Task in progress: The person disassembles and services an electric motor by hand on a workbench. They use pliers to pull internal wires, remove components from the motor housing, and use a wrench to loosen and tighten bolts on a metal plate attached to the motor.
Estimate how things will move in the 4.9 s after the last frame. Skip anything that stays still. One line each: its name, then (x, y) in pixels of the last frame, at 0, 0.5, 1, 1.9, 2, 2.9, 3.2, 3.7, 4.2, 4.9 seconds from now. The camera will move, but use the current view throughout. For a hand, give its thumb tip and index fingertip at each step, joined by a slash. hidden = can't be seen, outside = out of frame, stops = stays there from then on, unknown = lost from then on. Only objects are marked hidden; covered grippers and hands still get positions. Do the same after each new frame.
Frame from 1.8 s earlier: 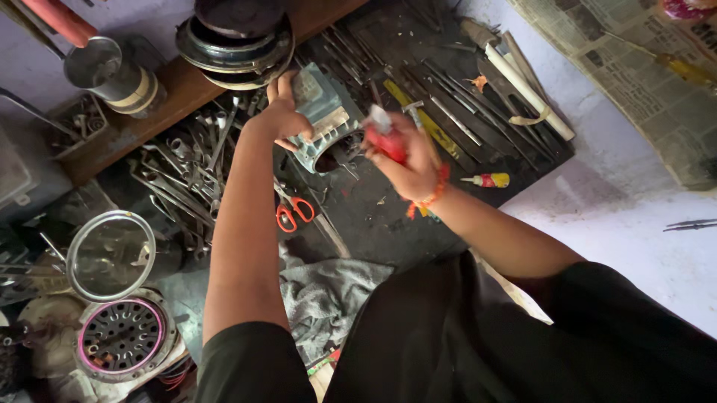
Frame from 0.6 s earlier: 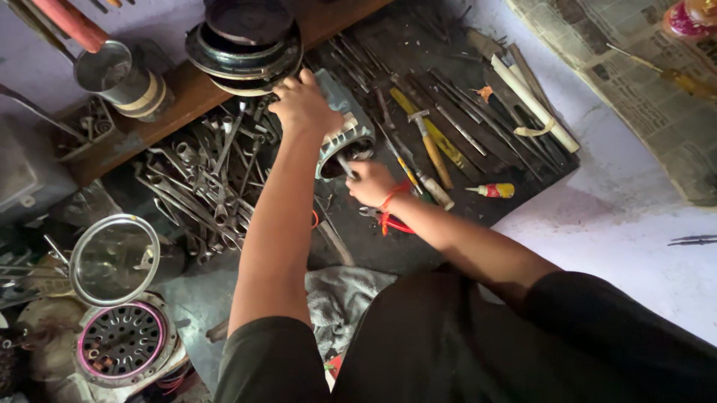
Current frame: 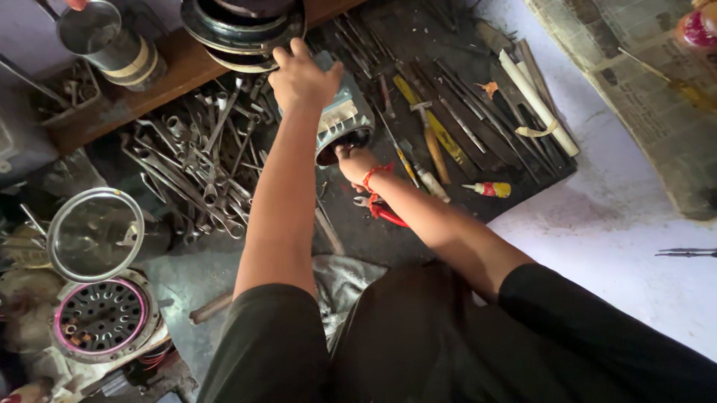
blue-grey finned motor housing: (339, 111) (342, 110) (339, 108) (334, 108) (330, 109) (340, 107) (341, 95) (324, 104) (344, 138) (316, 94)
long flat metal file: (343, 151) (346, 153) (348, 161) (344, 161) (340, 153) (393, 169) (436, 168) hidden hidden hidden
left hand: (341, 66)/(294, 45) (340, 65)/(298, 44) (336, 65)/(293, 44) (329, 72)/(292, 53) (328, 73)/(291, 53) (339, 72)/(300, 52) (357, 147)/(303, 83) (320, 147)/(284, 117) (339, 177)/(301, 147) (300, 100)/(280, 91)
right hand: (340, 146)/(346, 171) (351, 172)/(335, 136) (355, 178)/(337, 139) (346, 186)/(333, 148) (333, 171)/(327, 141) (422, 207)/(417, 195) (467, 214)/(468, 195) (365, 148)/(387, 95) (371, 165)/(379, 122) (326, 94)/(345, 75)

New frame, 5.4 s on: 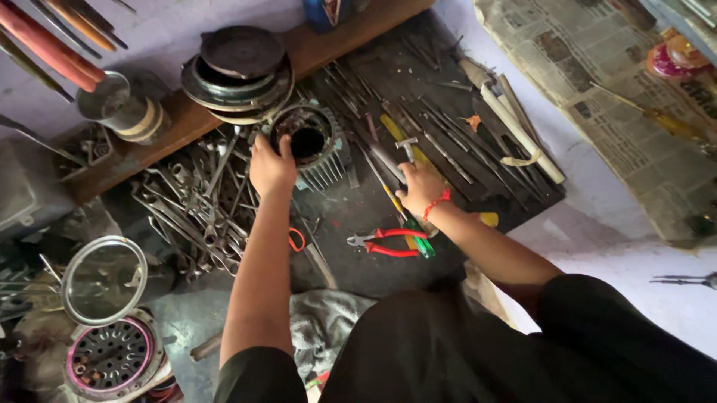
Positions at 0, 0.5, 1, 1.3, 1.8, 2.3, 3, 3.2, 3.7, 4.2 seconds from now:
blue-grey finned motor housing: (310, 146) (301, 142) (301, 141) (294, 142) (297, 151) (288, 151) (294, 144) (296, 132) (302, 147) (302, 148)
long flat metal file: (384, 159) (371, 135) (330, 146) (308, 144) (292, 110) (280, 121) (287, 148) (291, 131) (300, 91) (284, 79)
left hand: (287, 139)/(263, 137) (319, 168)/(247, 125) (316, 170)/(246, 128) (316, 176)/(250, 130) (317, 176)/(248, 133) (312, 174)/(288, 136) (315, 180)/(254, 135) (312, 178)/(254, 135) (320, 175)/(248, 136) (318, 177)/(252, 140)
right hand: (401, 196)/(403, 171) (409, 173)/(405, 170) (365, 151)/(355, 151) (308, 143)/(296, 134) (288, 105)/(292, 128) (274, 122)/(279, 131) (279, 156)/(284, 151) (281, 153)/(290, 154) (288, 75)/(300, 100) (260, 79)/(286, 98)

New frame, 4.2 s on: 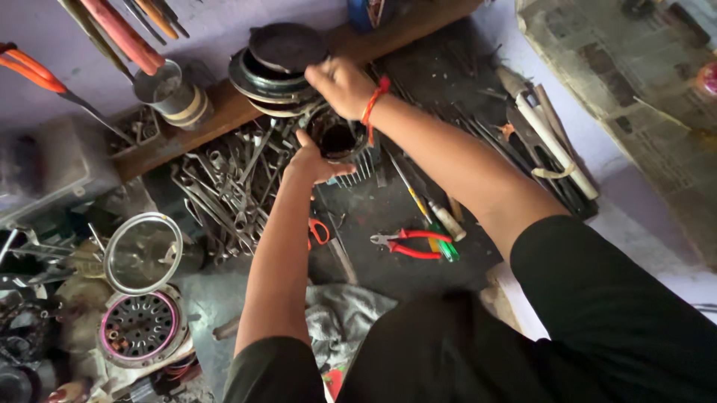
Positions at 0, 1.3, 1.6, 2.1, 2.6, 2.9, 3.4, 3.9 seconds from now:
blue-grey finned motor housing: (339, 141) (340, 142) (337, 140) (338, 140) (340, 143) (343, 144) (342, 151) (338, 157)
long flat metal file: (333, 72) (346, 93) (344, 85) (360, 128) (335, 97) (329, 106) (295, 121) (305, 125)
right hand: (311, 70)/(332, 91) (321, 87)/(331, 100) (321, 47)/(336, 69) (351, 138)/(352, 124) (329, 110)/(330, 100) (323, 117)/(324, 102) (305, 136)/(300, 121) (305, 137)/(302, 126)

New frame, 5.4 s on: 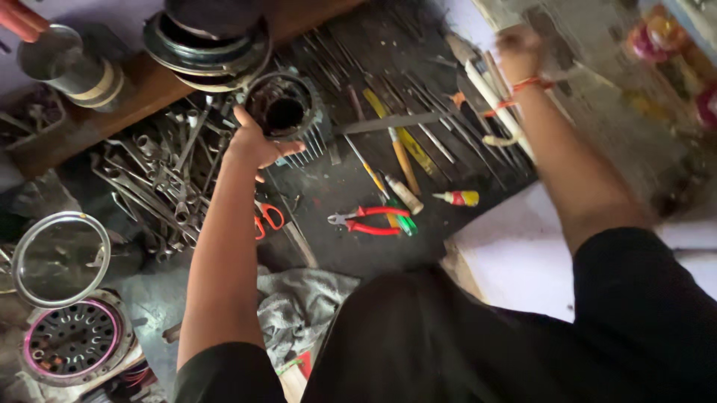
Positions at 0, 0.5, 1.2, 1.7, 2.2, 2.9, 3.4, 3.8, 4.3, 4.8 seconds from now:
blue-grey finned motor housing: (287, 116) (288, 114) (287, 119) (286, 118) (285, 121) (281, 117) (295, 138) (306, 148) stops
small dark brown sandpaper piece: hidden hidden outside outside (359, 79) hidden hidden hidden hidden hidden
left hand: (303, 148)/(225, 105) (305, 150)/(227, 103) (304, 154)/(230, 112) (302, 153)/(230, 111) (303, 157)/(228, 113) (307, 163)/(234, 115) (269, 142)/(245, 139) (312, 135)/(289, 96) (303, 114)/(275, 90) (300, 113)/(269, 94)
right hand: (506, 38)/(501, 39) (586, 9)/outside outside (610, 15)/outside (379, 84)/(375, 64) (297, 136)/(291, 131) (318, 174)/(314, 171) (316, 177)/(312, 178) (312, 186)/(312, 184) (316, 204)/(306, 187)

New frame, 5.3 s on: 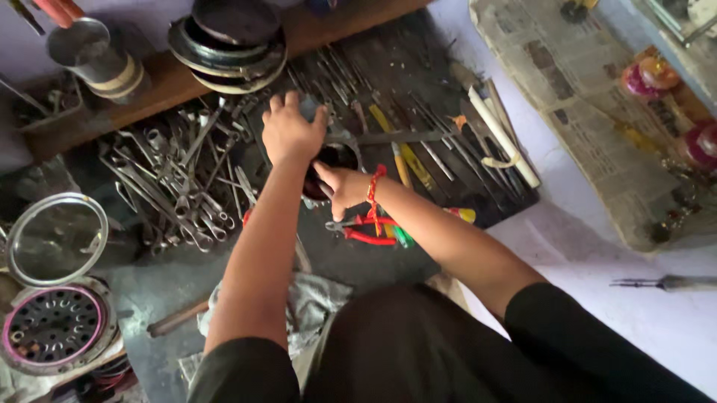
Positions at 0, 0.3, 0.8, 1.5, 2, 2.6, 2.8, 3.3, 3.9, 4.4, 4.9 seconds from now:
left hand: (324, 110)/(298, 95) (325, 108)/(297, 92) (323, 110)/(294, 96) (321, 107)/(294, 93) (326, 109)/(302, 97) (326, 116)/(296, 94) (327, 116)/(297, 95) (326, 120)/(298, 94) stops
right hand: (337, 218)/(315, 159) (311, 208)/(298, 198) (326, 220)/(321, 187) (327, 208)/(319, 183) (340, 202)/(338, 191) (324, 215)/(306, 178) (317, 204)/(312, 170) (322, 200)/(313, 180) (332, 213)/(326, 194) (334, 203)/(327, 196) (333, 207)/(331, 195)

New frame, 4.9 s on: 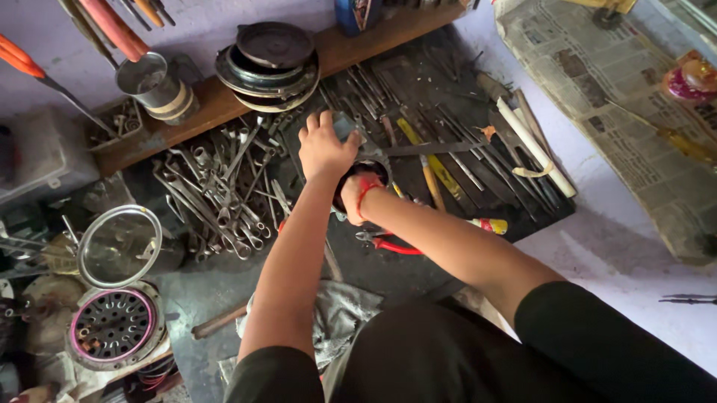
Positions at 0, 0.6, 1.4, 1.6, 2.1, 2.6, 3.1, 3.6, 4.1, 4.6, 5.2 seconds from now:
right hand: (364, 217)/(362, 206) (367, 220)/(362, 204) (365, 229)/(358, 206) (363, 225)/(358, 207) (361, 238)/(344, 199) (354, 229)/(344, 200) (361, 224)/(346, 203) (354, 211)/(341, 196) (370, 217)/(362, 206) (363, 218)/(356, 202) (363, 231)/(349, 201)

